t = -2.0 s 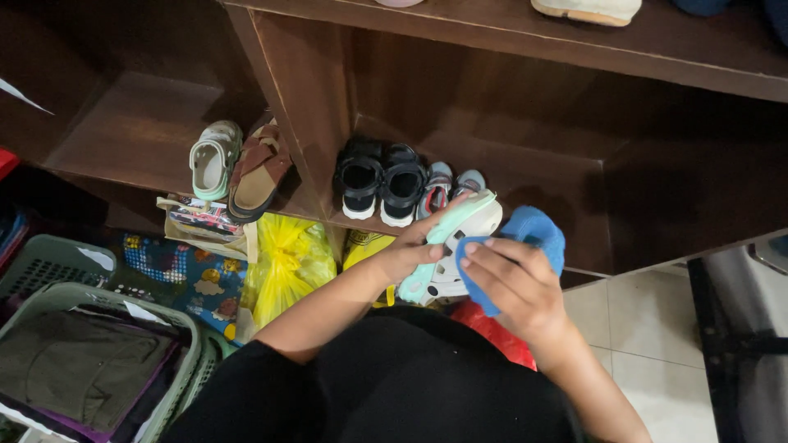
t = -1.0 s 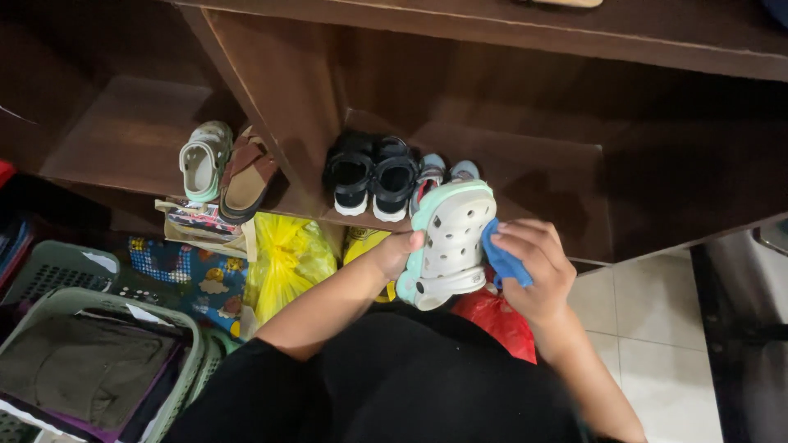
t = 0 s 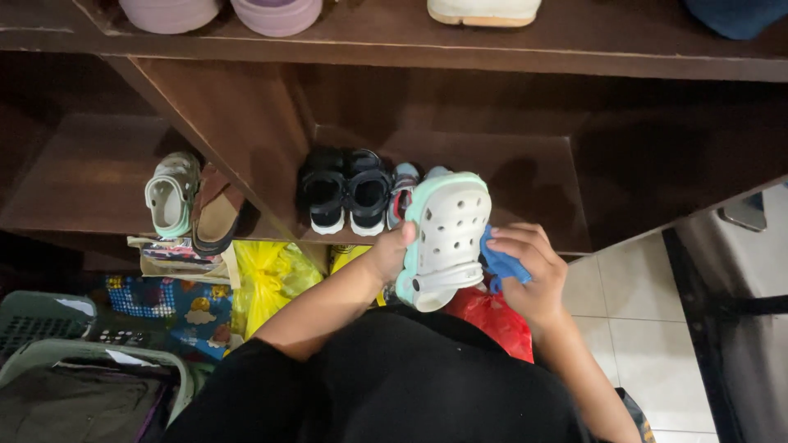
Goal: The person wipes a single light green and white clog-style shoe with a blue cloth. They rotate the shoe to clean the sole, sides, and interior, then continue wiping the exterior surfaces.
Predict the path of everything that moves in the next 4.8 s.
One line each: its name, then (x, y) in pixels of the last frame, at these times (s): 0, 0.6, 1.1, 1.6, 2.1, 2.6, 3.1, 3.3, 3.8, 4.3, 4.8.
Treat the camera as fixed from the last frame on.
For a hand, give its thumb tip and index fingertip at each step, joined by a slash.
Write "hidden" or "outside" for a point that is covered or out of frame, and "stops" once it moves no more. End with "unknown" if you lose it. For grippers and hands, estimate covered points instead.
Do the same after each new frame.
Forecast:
white and light green clog: (445, 240) (432, 235) (426, 247) (421, 246) (423, 236) (422, 231) (414, 234) (407, 235) (409, 232) (409, 228) (414, 241)
blue cloth: (501, 260) (489, 246) (469, 264) (479, 279) (497, 262) (493, 273) (460, 275) (460, 267) (461, 265) (475, 264) (491, 262)
left hand: (423, 236)/(453, 219) (437, 237)/(450, 207) (423, 241)/(447, 212) (394, 224)/(439, 217) (418, 228)/(436, 209) (405, 216)/(429, 200) (404, 222)/(423, 204) (392, 220)/(416, 206) (385, 212)/(418, 202) (385, 217)/(418, 199) (411, 249)/(423, 190)
right hand: (494, 246)/(489, 245) (464, 278)/(438, 265) (480, 266)/(452, 261) (475, 273)/(464, 269) (441, 308)/(424, 294) (486, 301)/(485, 267) (455, 275)/(440, 264) (468, 257)/(454, 246) (458, 268)/(449, 258) (488, 259)/(478, 236) (456, 284)/(439, 274)

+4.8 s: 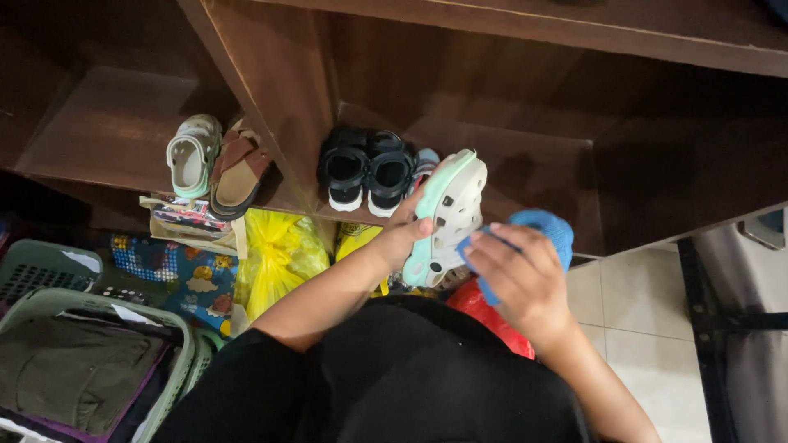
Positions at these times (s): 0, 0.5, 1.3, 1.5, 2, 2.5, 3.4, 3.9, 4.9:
white and light green clog: (445, 218) (435, 213) (434, 217) (431, 212) (428, 207) (418, 198) (415, 200) (402, 192) (432, 196)
blue cloth: (523, 245) (486, 261) (498, 242) (488, 246) (479, 253) (484, 264) (478, 261) (465, 271) (468, 248)
left hand: (444, 224)/(457, 169) (396, 190)/(454, 176) (413, 186)/(454, 181) (399, 180)/(444, 173) (393, 174)/(448, 172) (382, 165)/(431, 156) (383, 172)/(429, 166) (369, 155)/(406, 149) (403, 197)/(444, 201)
right hand: (485, 264)/(468, 253) (491, 245)/(481, 230) (469, 236)/(464, 230) (490, 235)/(486, 224) (480, 250)/(471, 237) (470, 264)/(454, 251) (440, 286)/(421, 272) (453, 283)/(438, 261) (474, 244)/(468, 230)

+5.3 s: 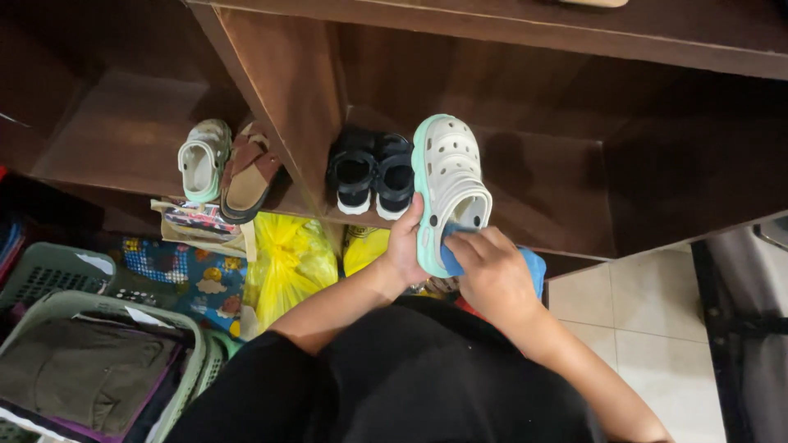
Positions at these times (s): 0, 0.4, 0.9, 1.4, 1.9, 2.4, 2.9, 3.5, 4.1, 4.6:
white and light green clog: (449, 192) (461, 197) (436, 195) (425, 186) (437, 194) (451, 212) (456, 214) (399, 190) (392, 184) (383, 191)
blue cloth: (486, 256) (487, 253) (492, 242) (451, 268) (452, 257) (503, 272) (497, 269) (461, 251) (459, 248) (445, 247)
left hand: (417, 193)/(461, 198) (427, 200)/(471, 210) (409, 205)/(448, 206) (401, 192)/(439, 186) (404, 183)/(449, 193) (429, 216)/(462, 217) (431, 223)/(460, 220) (413, 203)/(436, 201) (393, 186)/(427, 180) (383, 192)/(421, 187)
right hand: (469, 256)/(448, 242) (474, 240)/(461, 226) (460, 248)/(446, 230) (455, 263)/(438, 245) (447, 261)/(441, 239) (473, 263)/(459, 248) (473, 268)/(460, 248) (472, 251)/(468, 236) (461, 252)/(455, 231) (443, 239)/(434, 231)

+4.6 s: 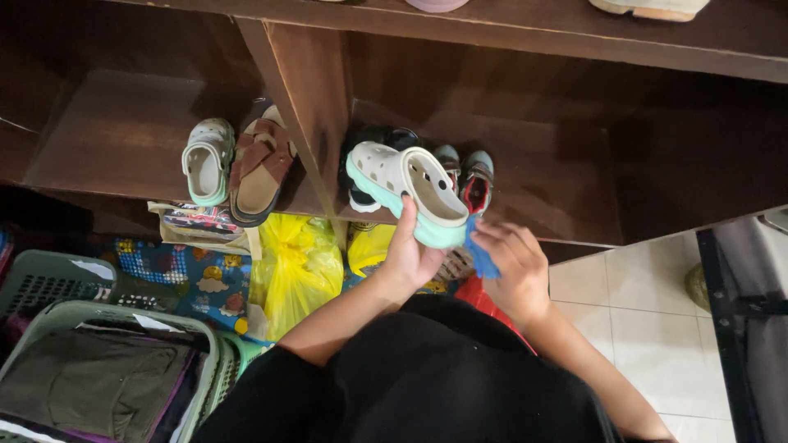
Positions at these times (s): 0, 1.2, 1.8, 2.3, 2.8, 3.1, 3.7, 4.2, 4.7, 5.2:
white and light green clog: (408, 192) (435, 185) (422, 167) (427, 167) (423, 167) (409, 170) (416, 174) (417, 171) (418, 171) (418, 178)
blue cloth: (480, 250) (506, 235) (516, 233) (498, 237) (489, 234) (482, 236) (493, 231) (494, 227) (489, 229) (490, 235)
left hand: (410, 194)/(443, 186) (419, 180)/(467, 178) (424, 174)/(461, 156) (446, 184)/(433, 158) (433, 193)/(409, 149) (434, 200)/(416, 161) (455, 208)/(448, 178) (459, 204)/(446, 173) (464, 204)/(450, 179) (463, 215)/(451, 184)
right hand: (478, 242)/(469, 234) (500, 230)/(493, 218) (505, 236)/(493, 218) (486, 243)/(467, 224) (474, 245)/(458, 220) (477, 242)/(465, 219) (497, 229)/(486, 212) (498, 223)/(486, 210) (491, 227)/(479, 215) (487, 237)/(474, 221)

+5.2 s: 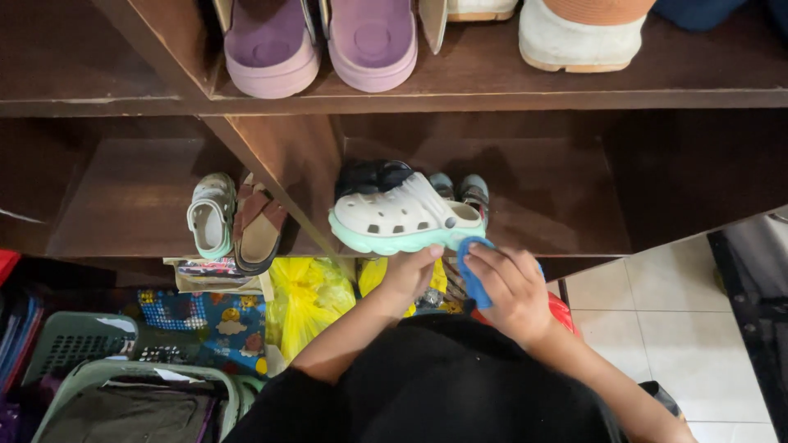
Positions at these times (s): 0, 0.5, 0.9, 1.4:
left hand: (453, 249)/(439, 219) (441, 246)/(427, 209) (423, 241)/(428, 208) (407, 227)/(435, 199)

